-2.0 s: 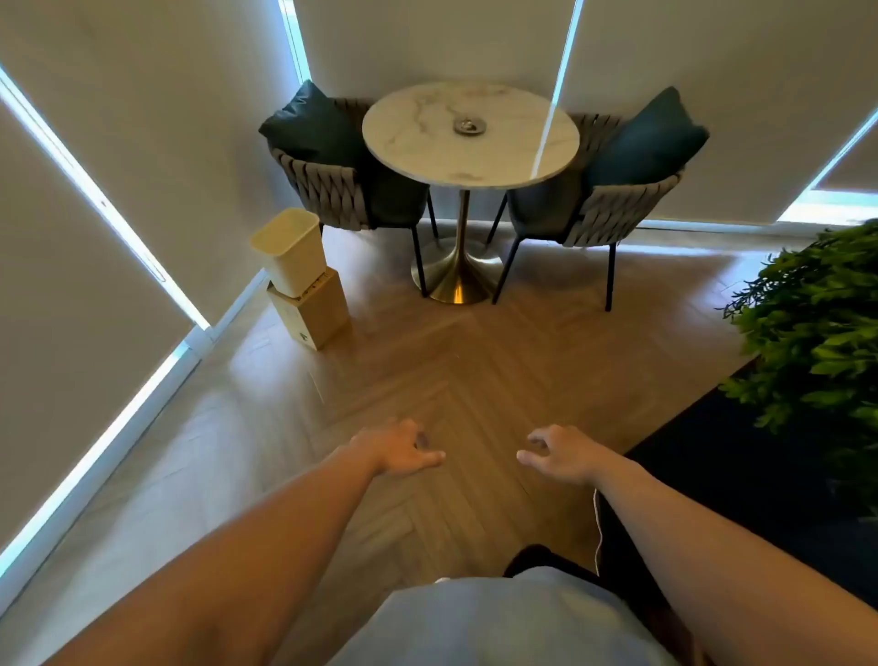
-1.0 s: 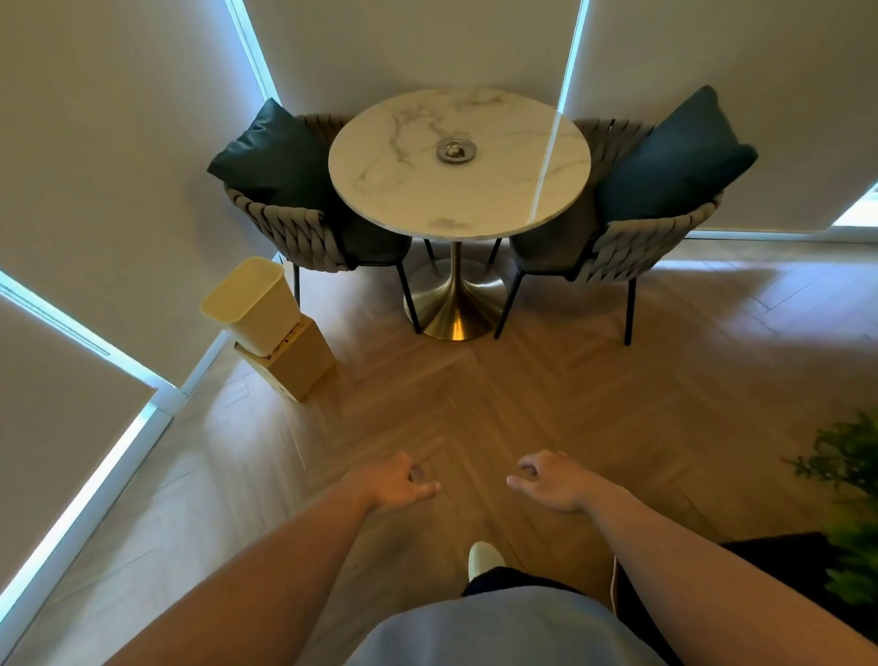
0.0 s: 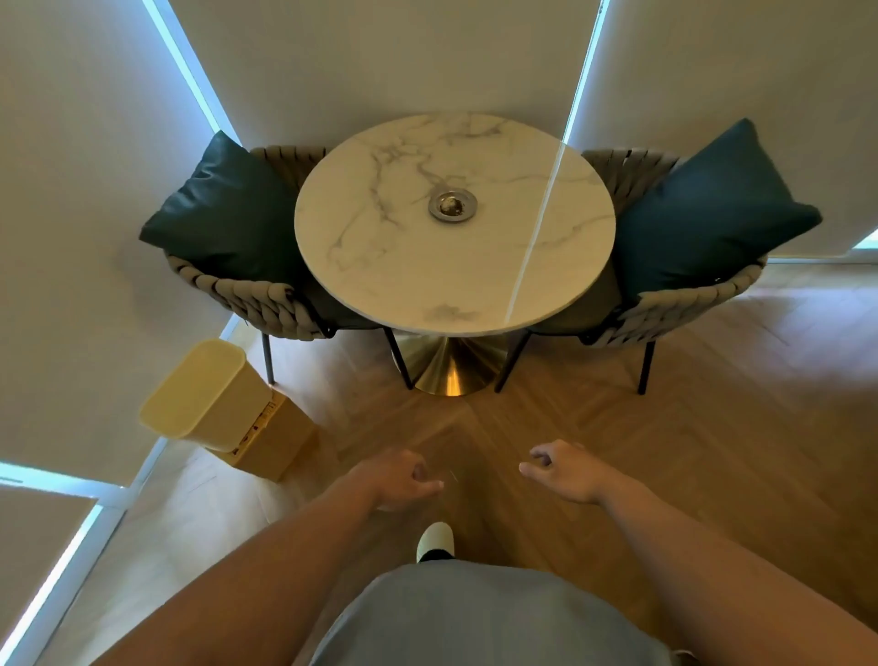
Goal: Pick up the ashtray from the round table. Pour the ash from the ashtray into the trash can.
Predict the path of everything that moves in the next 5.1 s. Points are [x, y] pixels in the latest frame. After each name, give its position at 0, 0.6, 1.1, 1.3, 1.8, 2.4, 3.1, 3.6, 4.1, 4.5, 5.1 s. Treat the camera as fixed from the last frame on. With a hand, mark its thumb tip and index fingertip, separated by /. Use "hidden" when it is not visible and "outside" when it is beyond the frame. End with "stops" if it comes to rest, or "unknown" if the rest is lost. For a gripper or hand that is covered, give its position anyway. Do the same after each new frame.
round metal ashtray: [453, 205] [453, 205] [453, 205] [453, 205] [453, 205] [453, 203] [452, 205] [448, 220] [448, 233] [486, 254] [465, 285]
left hand: [441, 483]/[424, 475] [434, 358]/[417, 363] [447, 272]/[431, 283] [443, 250]/[427, 260] [428, 211]/[420, 204] [444, 216]/[439, 180] [444, 220]/[438, 186] [434, 238]/[436, 196] [437, 255]/[440, 205] [481, 280]/[474, 224] [480, 312]/[442, 259]
right hand: [518, 465]/[531, 450] [487, 350]/[501, 349] [491, 259]/[499, 264] [484, 239]/[493, 246] [467, 206]/[480, 206] [462, 219]/[471, 186] [457, 220]/[467, 184] [449, 241]/[466, 199] [449, 257]/[467, 208] [492, 282]/[499, 226] [488, 308]/[464, 246]

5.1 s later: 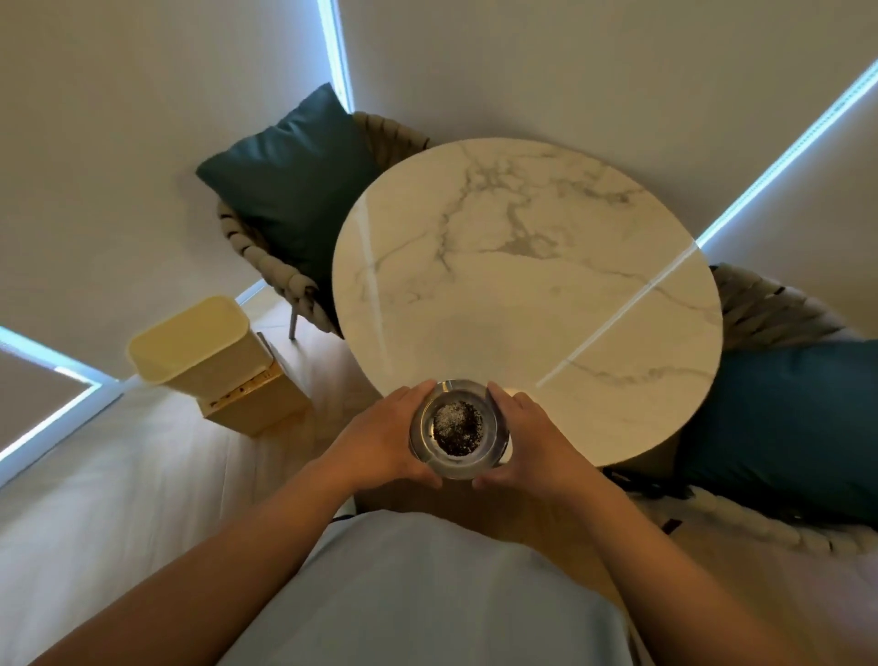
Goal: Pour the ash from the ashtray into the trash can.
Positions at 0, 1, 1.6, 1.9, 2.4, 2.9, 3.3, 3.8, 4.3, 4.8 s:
round metal ashtray: [460, 428] [153, 394] [137, 316] [161, 301] [164, 309] [194, 330] [205, 329] [199, 320] [191, 324] [191, 323]
left hand: [449, 490]/[447, 385] [148, 445]/[129, 363] [136, 351]/[100, 293] [157, 327]/[131, 283] [156, 339]/[141, 291] [180, 354]/[156, 314] [179, 368]/[139, 322] stops
right hand: [467, 480]/[486, 377] [168, 437]/[161, 345] [161, 290]/[157, 284] [191, 290]/[193, 292] [185, 303]/[192, 301] [211, 326]/[213, 323] [222, 325]/[224, 321] [219, 315]/[215, 311] [215, 322]/[209, 318] [216, 322]/[209, 317]

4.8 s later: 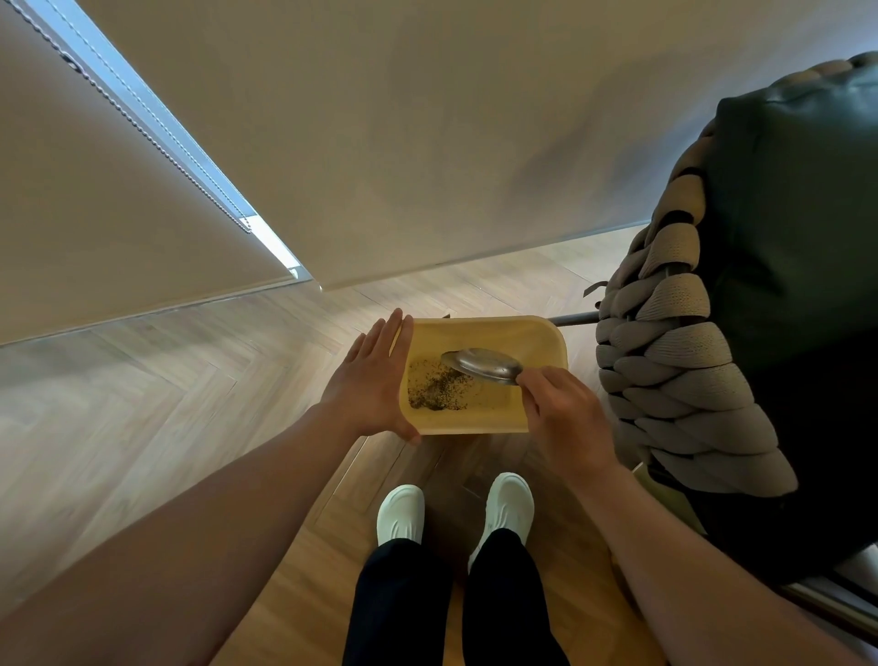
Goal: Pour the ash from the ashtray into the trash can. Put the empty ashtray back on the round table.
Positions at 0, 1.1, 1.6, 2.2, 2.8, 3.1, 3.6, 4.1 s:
round metal ashtray: [484, 365] [491, 373] [481, 370] [497, 377] [518, 595] outside outside hidden
left hand: [428, 440]/[407, 312] [444, 427]/[413, 312] [473, 425]/[456, 320] [483, 474]/[469, 304] outside/[498, 436] outside/[648, 615] unknown
right hand: [527, 395]/[523, 381] [530, 378]/[530, 366] [521, 374]/[519, 346] [484, 482]/[552, 295] outside/[630, 451] outside/[776, 659] outside unknown

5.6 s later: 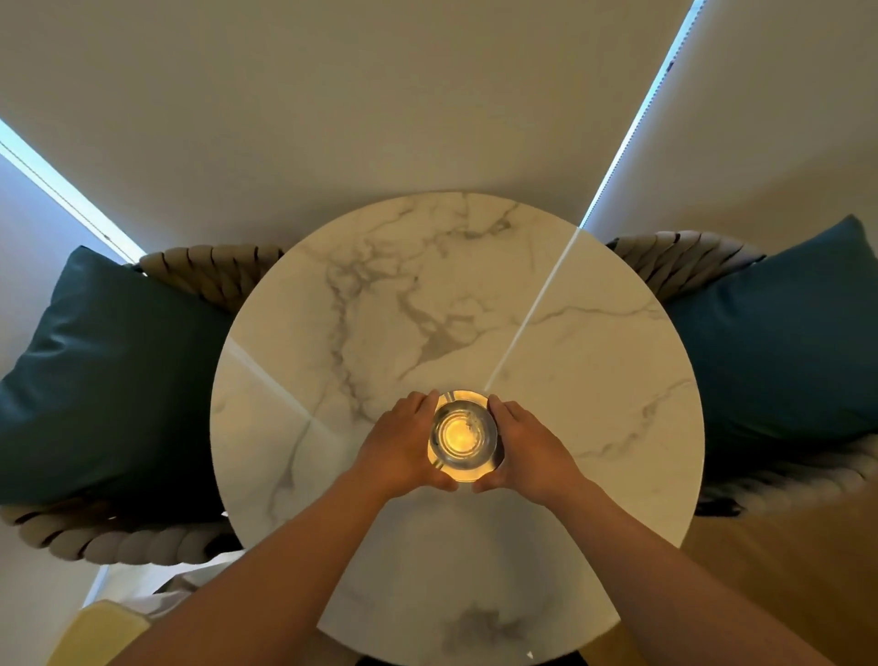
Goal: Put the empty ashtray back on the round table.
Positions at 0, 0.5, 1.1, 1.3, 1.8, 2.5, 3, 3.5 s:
round metal ashtray: [464, 435] [462, 397] [461, 389] stops
left hand: [460, 488]/[440, 393] [459, 440]/[439, 371] [457, 430]/[438, 363] [458, 434]/[436, 364] [456, 440]/[425, 374] [461, 438]/[426, 378] [464, 431]/[433, 369] [461, 431]/[432, 371]
right hand: [469, 492]/[488, 395] [469, 441]/[480, 361] [465, 434]/[486, 354] [468, 430]/[478, 355] [472, 425]/[475, 356] [476, 429]/[478, 355] stops

